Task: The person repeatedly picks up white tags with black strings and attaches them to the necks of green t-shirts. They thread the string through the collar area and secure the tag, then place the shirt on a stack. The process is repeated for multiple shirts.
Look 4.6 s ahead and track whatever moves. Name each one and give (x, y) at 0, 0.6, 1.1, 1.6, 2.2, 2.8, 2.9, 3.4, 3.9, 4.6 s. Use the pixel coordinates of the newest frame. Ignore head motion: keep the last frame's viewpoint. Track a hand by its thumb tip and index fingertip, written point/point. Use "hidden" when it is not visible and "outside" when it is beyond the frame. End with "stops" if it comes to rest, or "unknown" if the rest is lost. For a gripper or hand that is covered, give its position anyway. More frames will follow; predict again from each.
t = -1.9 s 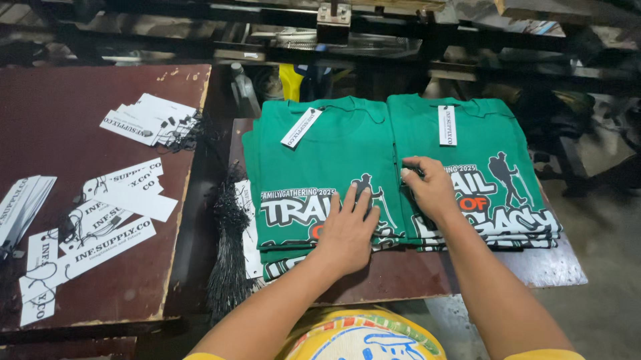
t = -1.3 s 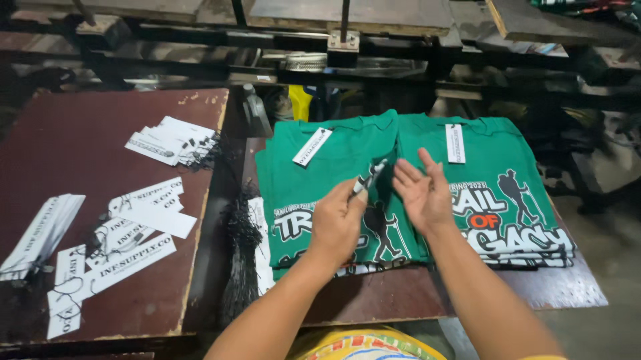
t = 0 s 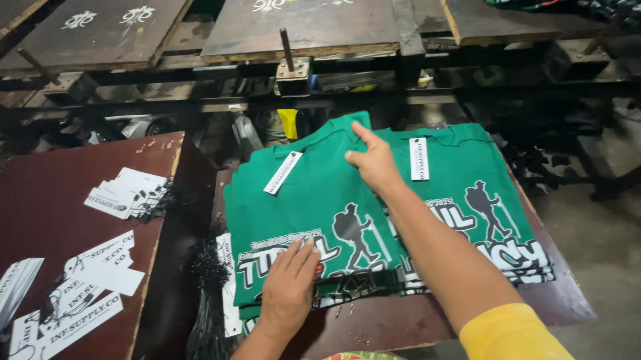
folded green t-shirt with a white tag: (312, 215) (455, 197) (455, 202) (442, 202) (454, 194) stops
white tag with black string: hidden hidden hidden hidden hidden hidden hidden (104, 189) (99, 190) (87, 200)
left hand: (307, 267)/(317, 252) (480, 252)/(482, 229) (483, 314)/(483, 263) (420, 293)/(416, 251) (168, 218)/(154, 215) (120, 214)/(125, 197) (124, 215)/(117, 188) (103, 221)/(91, 189) (113, 207)/(102, 204) (84, 206)/(86, 206)
right hand: (347, 155)/(354, 125) (491, 147)/(496, 122) (496, 156)/(500, 121) (434, 165)/(441, 144) (235, 183)/(221, 168) (122, 209)/(112, 197) (122, 213)/(120, 200) (132, 211)/(132, 197) (107, 201)/(121, 198) (100, 202)/(96, 193)

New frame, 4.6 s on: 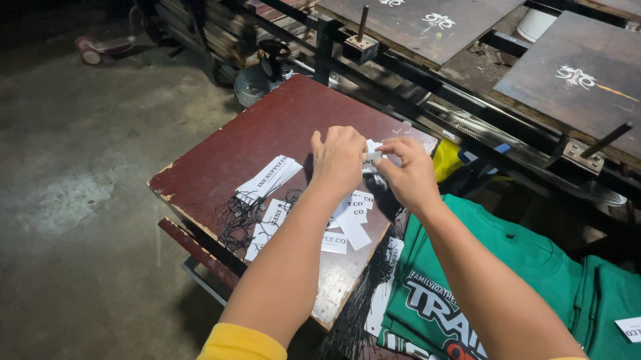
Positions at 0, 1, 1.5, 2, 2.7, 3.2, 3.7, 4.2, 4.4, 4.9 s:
white tag with black string: (373, 153) (632, 124) (522, 221) (493, 269) (497, 280) (494, 283) (495, 279) (490, 287) (487, 290) (484, 289)
left hand: (362, 154)/(363, 155) (393, 184)/(395, 166) (480, 160)/(480, 135) (488, 249)/(499, 243) (513, 222)/(535, 213) (529, 247)/(523, 247) (506, 220)/(506, 224) (512, 235)/(511, 235) (520, 243)/(515, 244) (512, 239)/(508, 241)
right hand: (377, 161)/(378, 151) (640, 159)/outside (560, 231)/(558, 229) (537, 263)/(527, 260) (554, 234)/(523, 228) (567, 233)/(523, 221) (515, 243)/(514, 235) (523, 233)/(524, 238) (530, 230)/(529, 237) (524, 237)/(523, 240)

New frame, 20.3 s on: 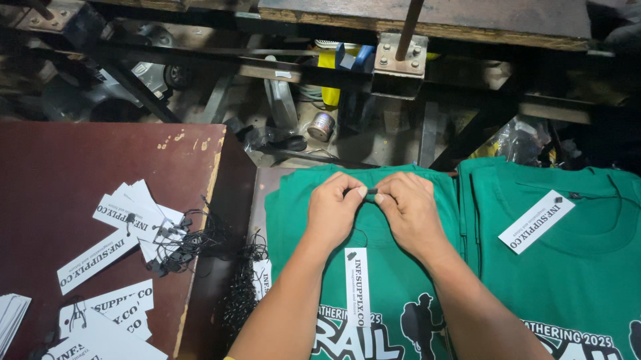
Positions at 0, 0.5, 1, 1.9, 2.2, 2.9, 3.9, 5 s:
white tag with black string: (357, 288) (358, 287) (357, 288) (357, 287) (357, 288) (361, 270) (364, 257) (364, 250)
left hand: (361, 190)/(363, 192) (368, 192)/(365, 195) (364, 191)/(366, 191) (365, 189)/(365, 193) (366, 186)/(368, 185) (362, 182)/(364, 171) (378, 187)/(371, 185) (378, 158)/(370, 155)
right hand: (375, 192)/(379, 201) (374, 193)/(378, 201) (376, 197)/(378, 198) (374, 195)/(378, 199) (382, 187)/(382, 193) (435, 166)/(426, 170) (443, 177)/(437, 179) (461, 177)/(454, 180)

